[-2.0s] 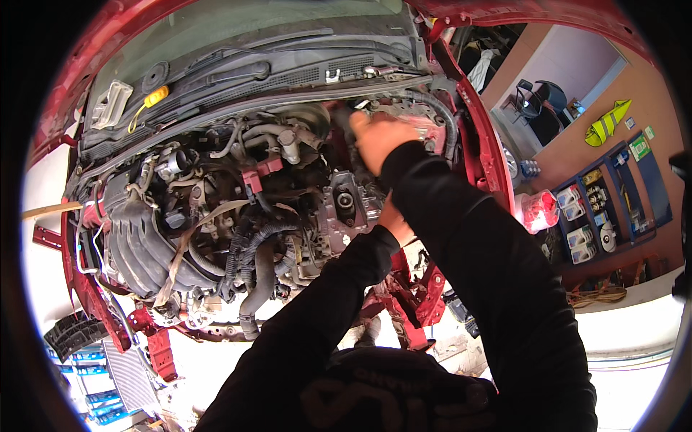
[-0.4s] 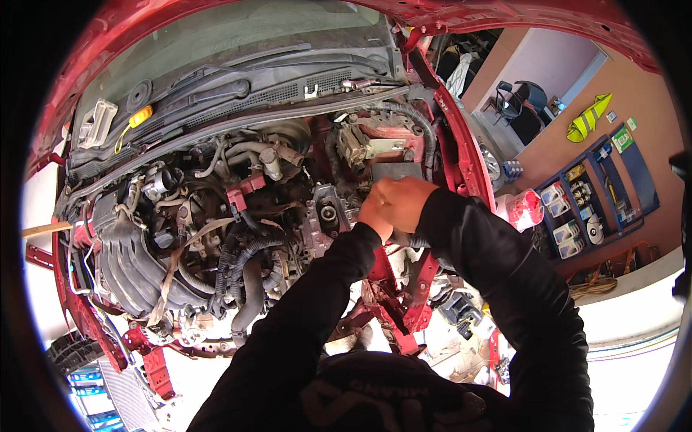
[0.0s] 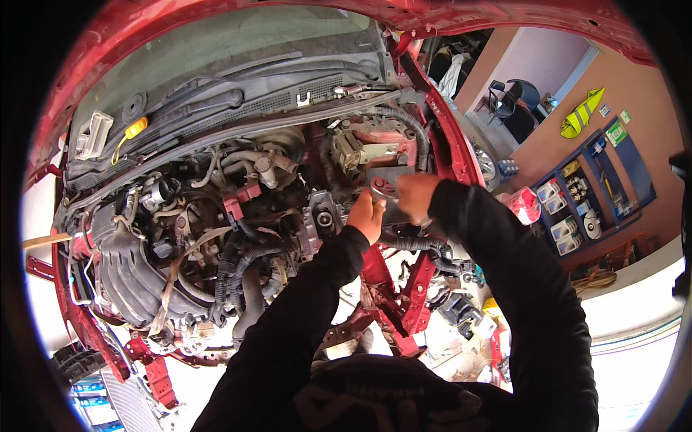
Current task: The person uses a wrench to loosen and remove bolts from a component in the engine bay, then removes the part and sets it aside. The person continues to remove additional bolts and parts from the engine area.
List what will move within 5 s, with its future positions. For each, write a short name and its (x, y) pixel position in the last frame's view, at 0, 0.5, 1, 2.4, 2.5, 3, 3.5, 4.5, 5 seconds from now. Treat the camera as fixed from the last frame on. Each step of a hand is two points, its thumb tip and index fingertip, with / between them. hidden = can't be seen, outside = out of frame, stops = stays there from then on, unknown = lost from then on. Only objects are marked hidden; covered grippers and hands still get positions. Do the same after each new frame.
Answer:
green-handled ratchet wrench: (394, 199) (380, 154) (395, 207) (392, 204) (391, 203) (389, 206) (358, 229) (417, 192) (423, 185)
left hand: (389, 198)/(383, 195) (392, 216)/(389, 205) (384, 205)/(380, 195) (345, 126)/(342, 123) (343, 128)/(341, 124) (376, 214)/(381, 195) (395, 204)/(390, 200) (387, 207)/(384, 204) (404, 194)/(396, 190)
right hand: (410, 217)/(405, 200) (381, 191)/(377, 180) (412, 219)/(411, 209) (387, 213)/(404, 204) (387, 211)/(404, 202) (391, 215)/(408, 205) (332, 280)/(330, 244) (433, 197)/(437, 181) (430, 194)/(434, 180)

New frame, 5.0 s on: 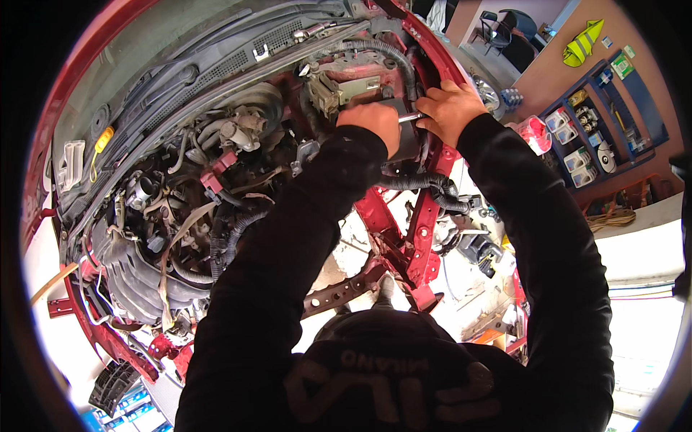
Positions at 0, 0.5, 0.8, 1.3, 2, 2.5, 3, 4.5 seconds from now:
green-handled ratchet wrench: (413, 116) (417, 135) (412, 163) (409, 162) (415, 122) (391, 101) (394, 108) (399, 100)
left hand: (393, 129)/(383, 125) (390, 135)/(384, 128) (398, 142)/(393, 135) (391, 141)/(382, 134) (403, 135)/(390, 129) (378, 123)/(370, 121) (382, 117)/(370, 116) (390, 119)/(381, 112)
right hand: (423, 124)/(425, 109) (437, 143)/(440, 133) (428, 184)/(444, 177) (419, 189)/(438, 181) (418, 118)/(427, 106) (390, 92)/(386, 80) (401, 103)/(404, 97) (409, 96)/(405, 81)

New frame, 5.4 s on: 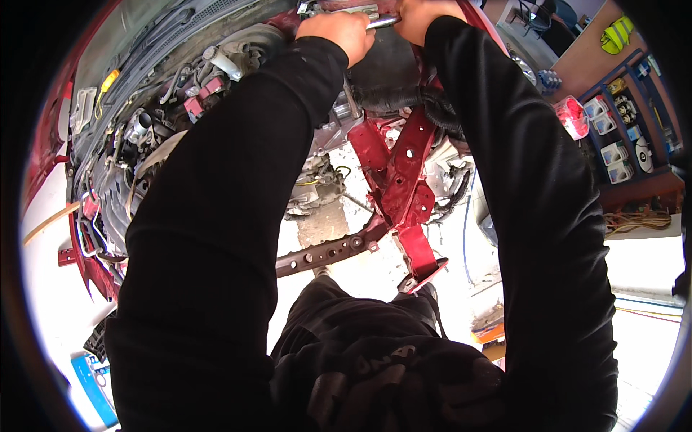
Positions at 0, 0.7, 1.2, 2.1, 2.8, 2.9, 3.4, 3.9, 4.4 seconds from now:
green-handled ratchet wrench: (385, 21) (403, 44) (376, 15) (354, 22) (361, 28) (363, 27) (354, 22) (464, 8) (599, 210)
left hand: (370, 33)/(358, 28) (377, 48)/(369, 39) (370, 30)/(360, 26) (341, 34)/(337, 35) (348, 44)/(345, 37) (351, 47)/(348, 39) (276, 102)/(284, 100) (339, 62)/(336, 62) (394, 84)/(408, 58)
right hand: (409, 20)/(413, 19) (416, 47)/(431, 45) (383, 10)/outside (358, 21)/(346, 11) (375, 26)/(375, 22) (373, 30)/(373, 23) (316, 83)/(319, 62) (443, 8)/outside (595, 182)/(597, 216)

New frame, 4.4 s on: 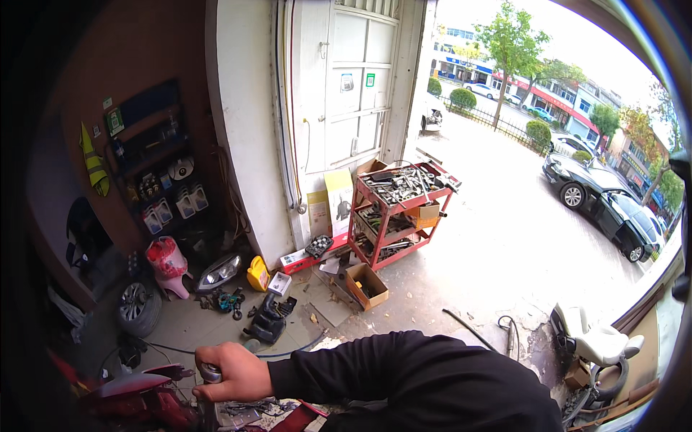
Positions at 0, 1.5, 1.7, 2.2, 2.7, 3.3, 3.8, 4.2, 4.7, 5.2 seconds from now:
green-handled ratchet wrench: (210, 376) (136, 430) (124, 421) outside outside hidden hidden outside outside outside
engine control module with thick wiring harness: (228, 416) (228, 416) (228, 416) (228, 416) (228, 416) (228, 416) (228, 416) (228, 416) (228, 416) (216, 405)
left hand: outside/(163, 430) outside outside outside outside outside outside outside stops
right hand: (200, 391)/(213, 371) outside unknown

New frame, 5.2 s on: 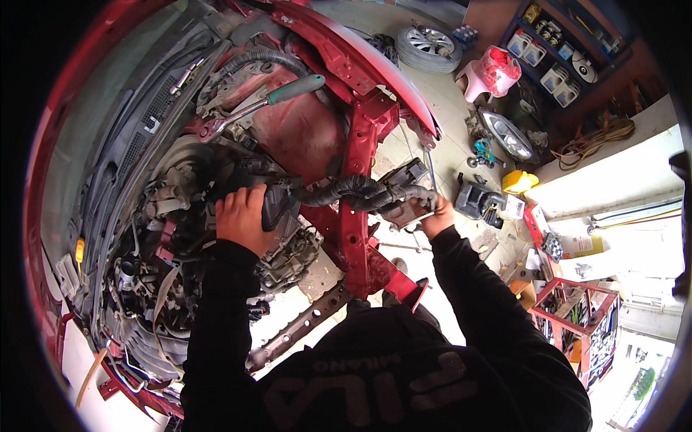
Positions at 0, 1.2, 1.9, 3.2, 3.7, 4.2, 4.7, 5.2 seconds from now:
green-handled ratchet wrench: (257, 106) (257, 106) (257, 106) (224, 104) (247, 111) (237, 100) (247, 104) (239, 125)
black plastic fuse box: (257, 194) (251, 197) (255, 211) (248, 210) stops
engine control module with thick wiring harness: (405, 195) (418, 266) (277, 340) (314, 306) stops
left hand: (267, 222)/(262, 189) (249, 222)/(243, 183) (231, 197)/(216, 173) (225, 118)/(209, 121) (225, 119)/(220, 109) (217, 121)/(214, 110) (225, 120)/(219, 104) (221, 123)/(212, 107)
right hand: (411, 203)/(417, 200) (439, 229)/(419, 206) (307, 343)/(299, 319) (236, 103)/(236, 86) (270, 108)/(267, 103) (250, 97)/(243, 81) (264, 119)/(267, 99) (254, 135)/(260, 124)

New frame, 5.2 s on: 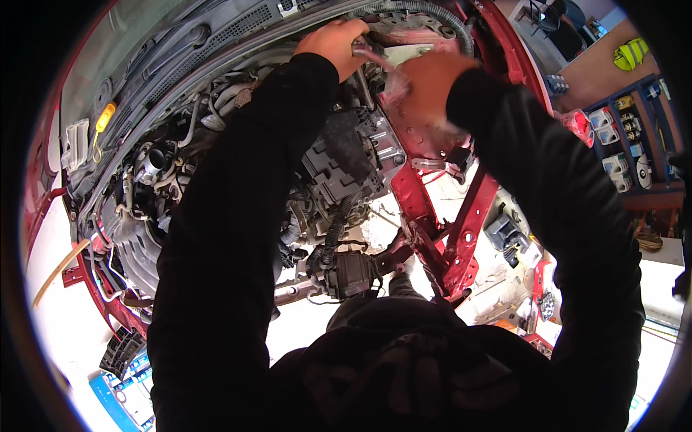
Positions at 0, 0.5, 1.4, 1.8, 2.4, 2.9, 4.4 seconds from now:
green-handled ratchet wrench: (385, 65) (401, 45) (402, 46) (412, 34) (391, 70) (405, 52) (388, 83)
left hand: (365, 51)/(364, 30) (365, 49)/(360, 28) (359, 56)/(356, 37) (362, 59)/(353, 39) (367, 65)/(366, 40) (365, 58)/(354, 36) (364, 55)/(356, 35)
right hand: (415, 86)/(419, 78) (431, 85)/(438, 67) (436, 47)/(440, 44) (448, 42)/(451, 37) (416, 97)/(426, 85) (432, 81)/(438, 68) (417, 99)/(426, 88)

